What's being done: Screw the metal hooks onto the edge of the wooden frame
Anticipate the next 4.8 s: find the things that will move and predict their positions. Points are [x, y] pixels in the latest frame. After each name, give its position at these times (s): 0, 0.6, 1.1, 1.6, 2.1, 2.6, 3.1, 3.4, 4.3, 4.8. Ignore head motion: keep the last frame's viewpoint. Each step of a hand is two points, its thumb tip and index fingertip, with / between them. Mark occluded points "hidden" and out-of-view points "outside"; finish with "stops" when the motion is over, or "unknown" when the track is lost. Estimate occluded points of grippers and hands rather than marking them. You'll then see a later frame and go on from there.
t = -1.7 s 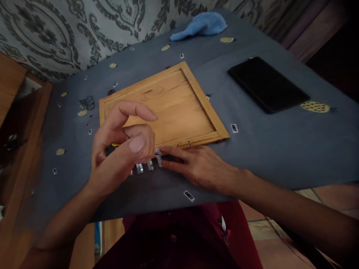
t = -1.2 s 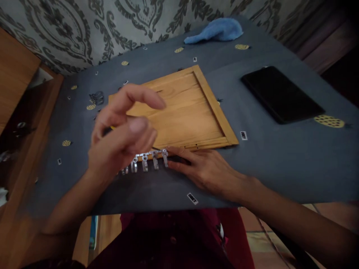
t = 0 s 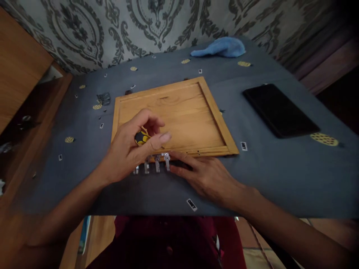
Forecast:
yellow and black screwdriver: [145, 139] [153, 140] [165, 133] [165, 133] [165, 133] [179, 121] [183, 137] [184, 141] [159, 141] [155, 143]
left hand: [168, 133]/[164, 130] [151, 139]/[158, 137] [166, 165]/[161, 154] [170, 172]/[164, 158] stops
right hand: [184, 169]/[167, 166] [187, 169]/[168, 167] [184, 171]/[167, 167] [184, 171]/[168, 167] [181, 140]/[174, 125] [183, 114]/[186, 117] [194, 128]/[192, 125] [191, 136]/[188, 131] [174, 145]/[154, 137] [172, 150]/[151, 126]

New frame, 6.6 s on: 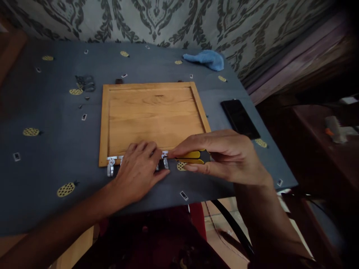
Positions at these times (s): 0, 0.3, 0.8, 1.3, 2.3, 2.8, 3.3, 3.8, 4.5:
yellow and black screwdriver: [190, 156] [189, 153] [188, 158] [209, 146] [191, 150] [190, 154] [188, 147] [190, 143] [196, 141]
left hand: [167, 167]/[162, 155] [167, 168]/[162, 155] [169, 169]/[161, 158] [167, 167]/[160, 157] [167, 167]/[161, 156] [167, 168]/[161, 158] [166, 167]/[161, 157] [167, 171]/[159, 156] [203, 147]/[204, 142]
right hand: [182, 168]/[169, 159] [173, 162]/[180, 155] [178, 169]/[172, 151] [195, 154]/[193, 141] [182, 160]/[176, 145] [173, 158]/[179, 150] [172, 156]/[172, 158] [170, 154]/[170, 161] [169, 168]/[168, 156]

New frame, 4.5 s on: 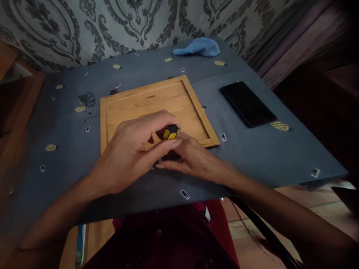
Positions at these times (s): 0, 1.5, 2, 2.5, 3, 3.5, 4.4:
yellow and black screwdriver: [169, 134] hidden hidden hidden [164, 139] [161, 138] [153, 138]

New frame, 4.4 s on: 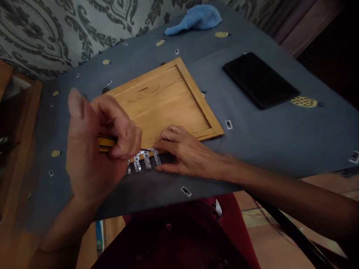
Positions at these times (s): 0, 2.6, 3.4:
yellow and black screwdriver: [111, 143] hidden [126, 144]

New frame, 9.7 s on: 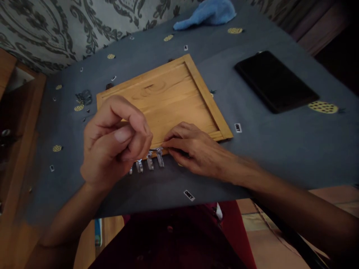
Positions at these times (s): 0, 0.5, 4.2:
left hand: [138, 126]/[154, 142] [145, 129]/[165, 134] [93, 115]/[90, 110]
right hand: [169, 150]/[163, 153] [169, 152]/[163, 154] [138, 126]/[136, 130]

